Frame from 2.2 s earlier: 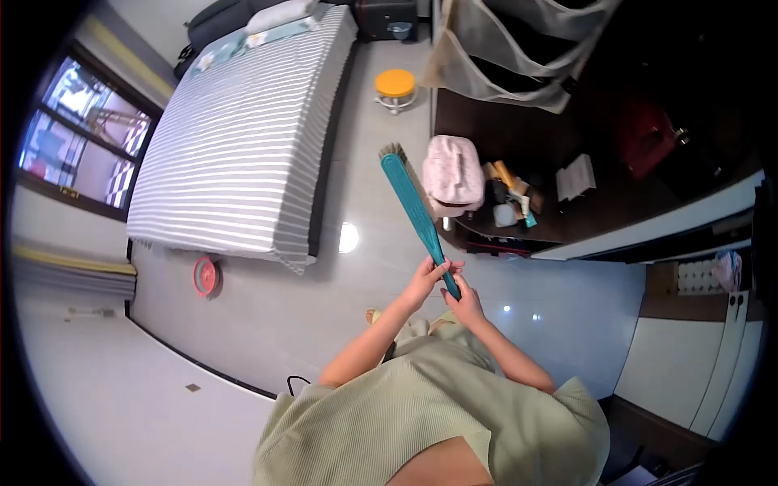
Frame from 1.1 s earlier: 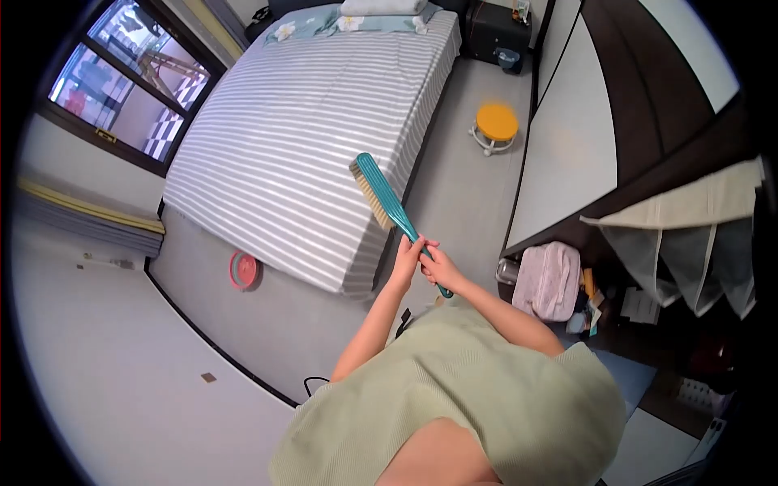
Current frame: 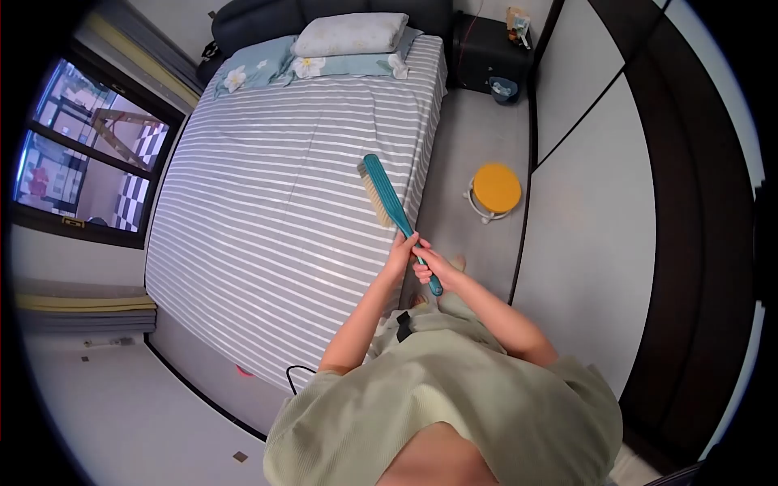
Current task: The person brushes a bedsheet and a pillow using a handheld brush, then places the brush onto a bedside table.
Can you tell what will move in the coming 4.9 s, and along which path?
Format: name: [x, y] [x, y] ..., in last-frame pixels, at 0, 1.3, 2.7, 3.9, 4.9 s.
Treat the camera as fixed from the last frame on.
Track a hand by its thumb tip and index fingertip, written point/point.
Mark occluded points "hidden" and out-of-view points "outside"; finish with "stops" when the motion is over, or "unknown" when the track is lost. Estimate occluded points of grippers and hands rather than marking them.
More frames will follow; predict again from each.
teal bed brush: [396, 214] [426, 118] [425, 68] [448, 66] [390, 84]
left hand: [417, 233]/[421, 240] [430, 126]/[426, 131] [427, 73]/[424, 76] [453, 68]/[451, 73] [399, 84]/[404, 87]
right hand: [415, 248]/[415, 256] [428, 136]/[426, 137] [426, 80]/[420, 82] [454, 78]/[449, 79] [407, 90]/[409, 92]

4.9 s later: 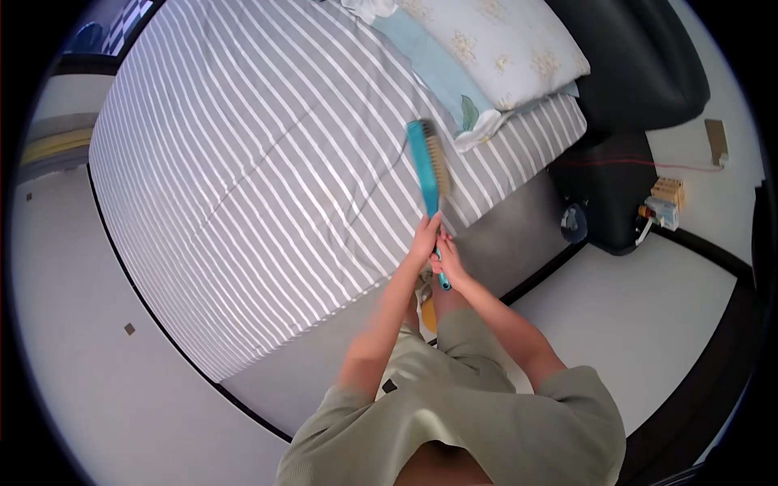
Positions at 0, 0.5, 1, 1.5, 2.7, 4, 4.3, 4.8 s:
teal bed brush: [429, 192] [355, 120] [394, 105] [414, 79] [320, 237] [410, 229] [350, 327] [331, 230]
left hand: [439, 213]/[440, 223] [374, 124]/[382, 133] [409, 113]/[415, 124] [425, 90]/[424, 102] [339, 234]/[351, 237] [418, 252]/[422, 257] [368, 325]/[376, 323] [343, 243]/[350, 248]
right hand: [437, 237]/[433, 245] [386, 135]/[382, 150] [425, 128]/[420, 143] [428, 109]/[421, 107] [359, 240]/[355, 243] [429, 267]/[422, 265] [380, 328]/[395, 334] [355, 263]/[353, 259]

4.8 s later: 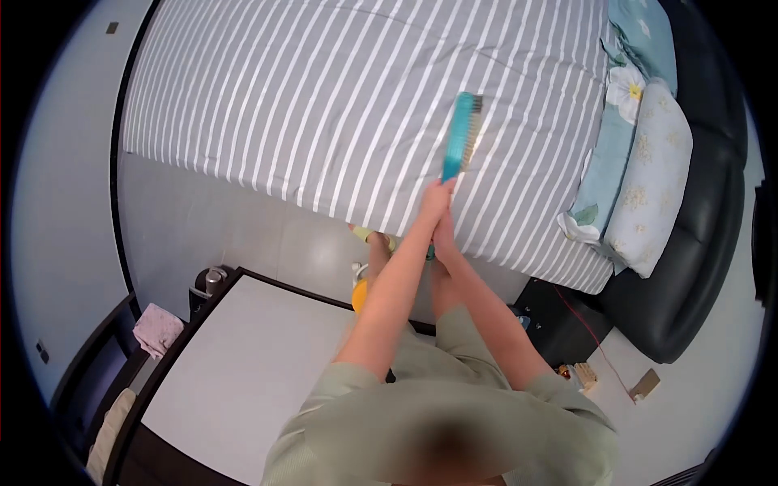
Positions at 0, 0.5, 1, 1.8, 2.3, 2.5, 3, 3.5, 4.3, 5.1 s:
teal bed brush: [453, 160] [257, 229] [231, 187] [490, 142] [569, 95] [520, 39] [527, 46] [352, 46] [258, 147] [226, 167]
left hand: [448, 181]/[444, 189] [279, 246]/[286, 251] [248, 197]/[263, 203] [478, 166]/[469, 170] [555, 105]/[549, 107] [517, 51]/[513, 53] [517, 54]/[512, 59] [371, 60]/[370, 71] [274, 160]/[283, 170] [234, 194]/[240, 200]
right hand: [441, 207]/[434, 198] [297, 260]/[299, 264] [261, 206]/[265, 227] [467, 185]/[463, 173] [555, 105]/[542, 99] [509, 61]/[493, 63] [503, 62]/[486, 56] [383, 76]/[384, 101] [290, 175]/[289, 192] [244, 213]/[242, 221]

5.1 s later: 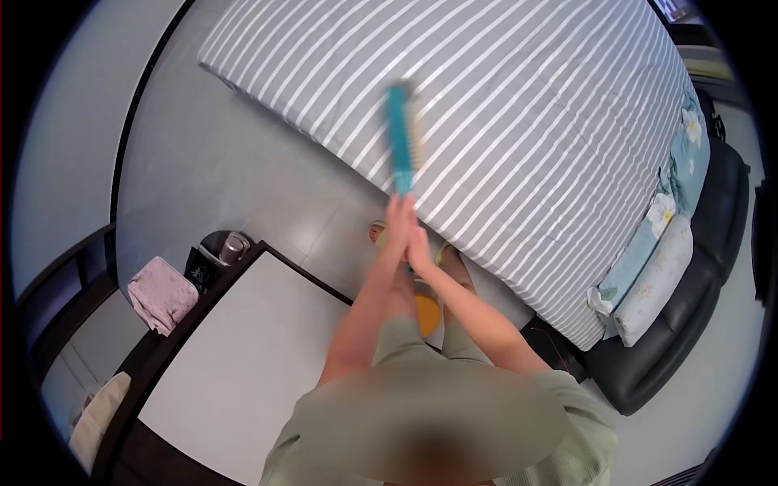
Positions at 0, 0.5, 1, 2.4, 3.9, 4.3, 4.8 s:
teal bed brush: [402, 160] [299, 162] [317, 122] [505, 24] [282, 79] [221, 97] [273, 46]
left hand: [409, 197]/[410, 204] [313, 171]/[320, 178] [327, 143]/[334, 152] [495, 34]/[492, 40] [278, 101]/[283, 108] [236, 104]/[240, 111] [273, 65]/[273, 72]
right hand: [408, 220]/[394, 224] [329, 195]/[327, 211] [330, 171]/[325, 189] [483, 49]/[470, 49] [289, 132]/[281, 144] [241, 117]/[242, 135] [257, 82]/[262, 81]

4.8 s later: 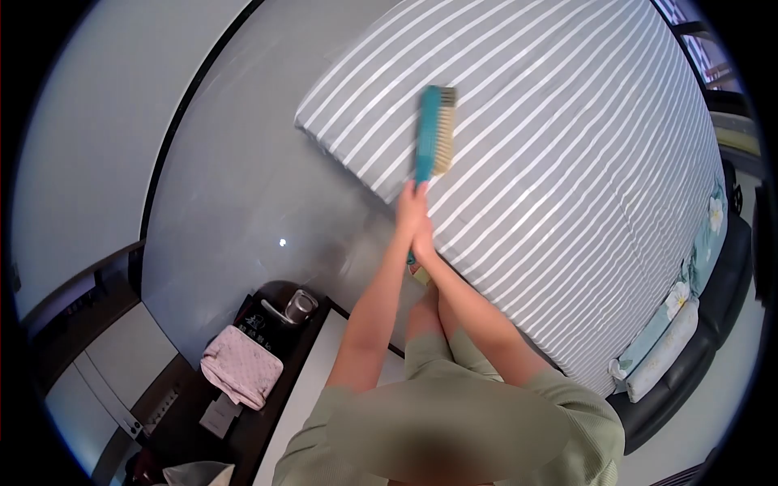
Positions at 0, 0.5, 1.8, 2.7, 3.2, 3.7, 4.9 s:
teal bed brush: [425, 159] [392, 93] [369, 61] [567, 82] [413, 34] [431, 89] [323, 27]
left hand: [424, 183]/[421, 190] [398, 119]/[397, 128] [372, 76]/[374, 87] [559, 96]/[551, 96] [416, 53]/[414, 60] [410, 112]/[408, 111] [311, 40]/[304, 46]
right hand: [414, 209]/[411, 200] [393, 151]/[377, 152] [393, 85]/[388, 107] [560, 102]/[546, 102] [426, 61]/[419, 81] [396, 124]/[381, 121] [301, 51]/[305, 53]

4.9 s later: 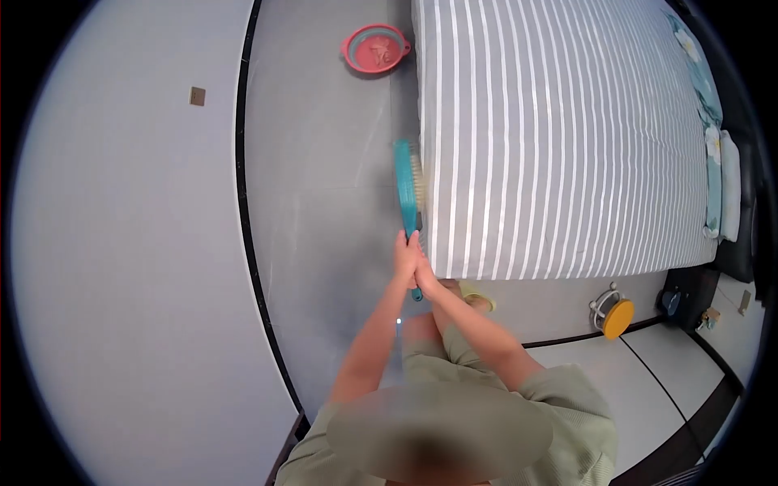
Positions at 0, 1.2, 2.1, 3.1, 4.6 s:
teal bed brush: [408, 209] [407, 134] [452, 47] outside [559, 38]
left hand: [417, 231]/[416, 239] [395, 158]/[393, 160] [428, 58]/[424, 61] outside [540, 32]/[539, 34]
right hand: [417, 245]/[410, 238] [378, 176]/[367, 181] [420, 48]/[414, 47] outside [532, 18]/[530, 23]

